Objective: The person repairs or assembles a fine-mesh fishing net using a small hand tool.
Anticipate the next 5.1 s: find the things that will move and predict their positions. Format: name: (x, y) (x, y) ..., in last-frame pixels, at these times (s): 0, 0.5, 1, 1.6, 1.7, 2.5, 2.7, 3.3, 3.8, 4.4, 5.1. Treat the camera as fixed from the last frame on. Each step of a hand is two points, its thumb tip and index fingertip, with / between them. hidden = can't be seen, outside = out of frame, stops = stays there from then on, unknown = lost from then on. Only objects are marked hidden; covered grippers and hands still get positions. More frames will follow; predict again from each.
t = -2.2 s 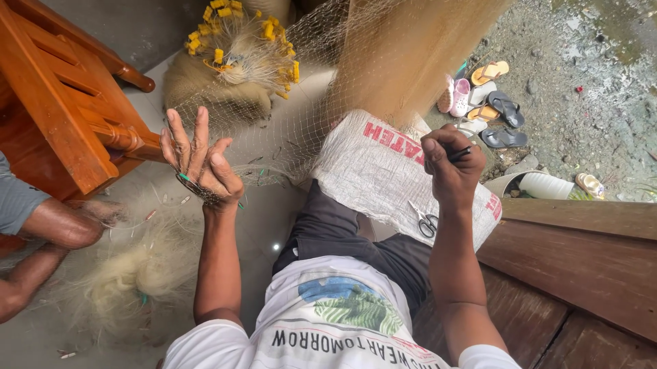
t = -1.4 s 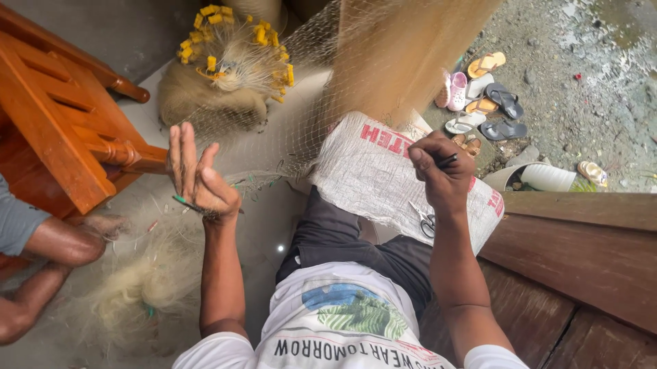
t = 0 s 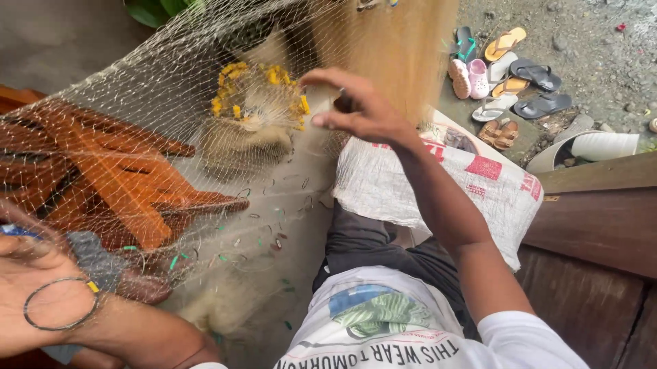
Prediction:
tan fine-mesh fishing net: hidden hidden (351, 70) (373, 80) (368, 81) (372, 79) (378, 77) (379, 68) (393, 76) (390, 63) (371, 21)
black netting needle: (344, 101) (566, 45) (514, 134) (489, 177) (490, 176) (499, 193) (485, 226) (419, 271) (437, 280) (404, 226) (487, 125)
right hand: (314, 121)/(301, 83) (497, 57)/(477, 47) (455, 136)/(455, 137) (454, 168)/(455, 172) (456, 167)/(456, 171) (462, 188)/(461, 191) (451, 228)/(444, 227) (380, 265)/(378, 272) (406, 276)/(402, 279) (381, 215)/(375, 216) (456, 116)/(452, 127)

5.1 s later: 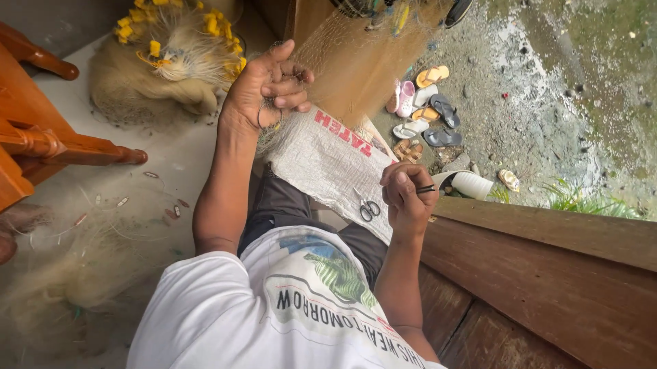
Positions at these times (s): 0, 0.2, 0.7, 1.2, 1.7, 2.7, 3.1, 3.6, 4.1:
tan fine-mesh fishing net: (354, 64) (362, 54) (352, 43) (366, 34) (355, 25) (363, 45) (368, 41) (372, 38) (384, 45)
black netting needle: (421, 191) (423, 191) (416, 189) (417, 196) (393, 194) (385, 200) (391, 197) (454, 184) (435, 89)
left hand: (291, 43)/(311, 79) (305, 48)/(330, 83) (297, 43)/(318, 56) (328, 63)/(346, 82) (293, 30)/(302, 29) (337, 58)/(301, 41) (342, 66)/(304, 48) (335, 55)/(298, 42) (366, 71)/(328, 56)
right hand: (400, 175)/(394, 181) (401, 176)/(396, 182) (395, 179)/(389, 186) (392, 187)/(388, 195) (370, 184)/(366, 191) (362, 188)/(357, 194) (369, 186)/(364, 187) (442, 177)/(438, 170) (400, 87)/(388, 71)

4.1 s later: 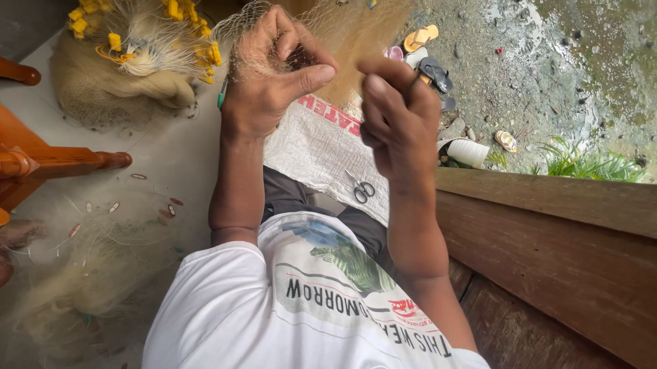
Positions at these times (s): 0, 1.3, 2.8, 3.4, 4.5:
tan fine-mesh fishing net: (349, 36) (322, 33) (342, 32) (327, 51) (355, 61)
black netting needle: (413, 82) (373, 65) (380, 83) (437, 133) hidden
left hand: (333, 67)/(286, 55) (301, 64)/(260, 53) (307, 37)/(256, 32) (296, 53)/(243, 60) (335, 57)/(288, 60)
right hand: (372, 84)/(358, 64) (335, 61)/(334, 64) (350, 85)/(349, 64) (437, 121)/(458, 101) (589, 60)/(584, 40)

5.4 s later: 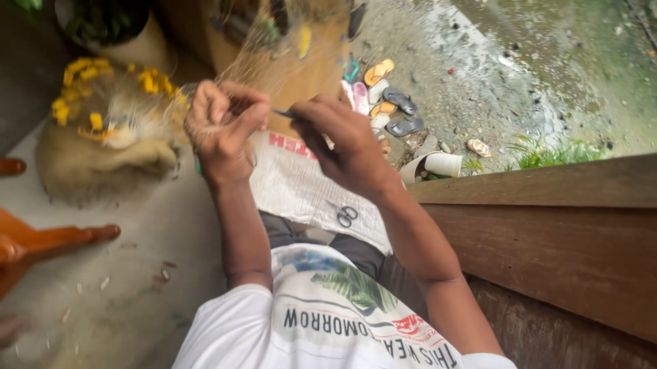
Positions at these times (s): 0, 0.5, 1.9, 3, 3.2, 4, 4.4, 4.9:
tan fine-mesh fishing net: (287, 62) (274, 70) (259, 75) (259, 83) (272, 92) (264, 95) (268, 97) (265, 88)
black netting needle: (289, 115) (303, 98) (277, 106) (301, 125) (314, 143) (289, 108) (291, 111) (293, 116)
left hand: (267, 100)/(220, 121) (264, 102)/(222, 115) (265, 103)/(218, 109) (242, 100)/(212, 109) (256, 104)/(220, 111) (266, 107)/(237, 117) (258, 101)/(218, 114) (261, 103)/(221, 113)
right hand: (295, 124)/(284, 110) (305, 106)/(296, 96) (277, 107)/(272, 104) (288, 124)/(276, 105) (313, 151)/(303, 130) (289, 103)/(292, 100) (328, 82)/(335, 91) (268, 109)/(274, 111)

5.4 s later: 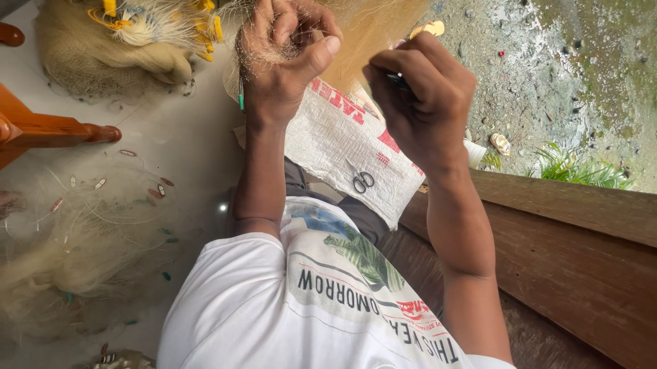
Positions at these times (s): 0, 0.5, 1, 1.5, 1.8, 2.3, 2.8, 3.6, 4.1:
tan fine-mesh fishing net: (359, 31) (355, 33) (366, 19) (366, 15) (367, 13) outside outside (378, 12) (362, 4)
black netting needle: (400, 84) (432, 122) (443, 129) (446, 132) (442, 87) (357, 48) (365, 36) (327, 118) (350, 80)
left hand: (336, 37)/(281, 36) (336, 38)/(282, 37) (340, 38)/(289, 39) (336, 39)/(283, 40) (336, 41)/(282, 43) (337, 48)/(280, 44) (362, 49)/(305, 46) (349, 37)/(295, 34) (342, 39)/(290, 34)
right hand: (366, 62)/(374, 69) (393, 101)/(405, 103) (407, 109)/(413, 112) (407, 114)/(418, 113) (435, 92)/(430, 54) (360, 54)/(350, 34) (366, 44)/(368, 9) (338, 98)/(356, 61) (371, 63)/(388, 32)

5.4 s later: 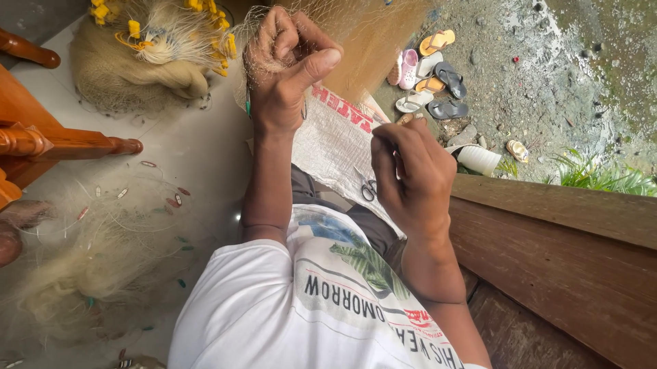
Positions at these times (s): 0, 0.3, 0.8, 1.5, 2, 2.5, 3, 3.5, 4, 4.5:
tan fine-mesh fishing net: (364, 41) (366, 41) (359, 40) (363, 36) (352, 36) (349, 37) (356, 37) (359, 37) (356, 16) (350, 19)
black netting needle: hidden hidden hidden hidden hidden hidden hidden (449, 22) (354, 61) (355, 62)
left hand: (333, 53)/(285, 53) (334, 57)/(290, 56) (317, 36)/(276, 42) (342, 43)/(352, 37) (324, 59)/(332, 55) (302, 75)/(312, 73) (335, 73)/(325, 71) (320, 36)/(306, 65) (330, 45)/(324, 77) (337, 54)/(334, 76)
right hand: (378, 136)/(377, 137) (377, 149)/(367, 153) (402, 109)/(393, 112) (415, 82)/(412, 88) (423, 94)/(417, 96) (427, 66)/(424, 76) (449, 19)/(446, 28) (423, 29)/(428, 1) (356, 66)/(349, 46) (370, 70)/(381, 59)

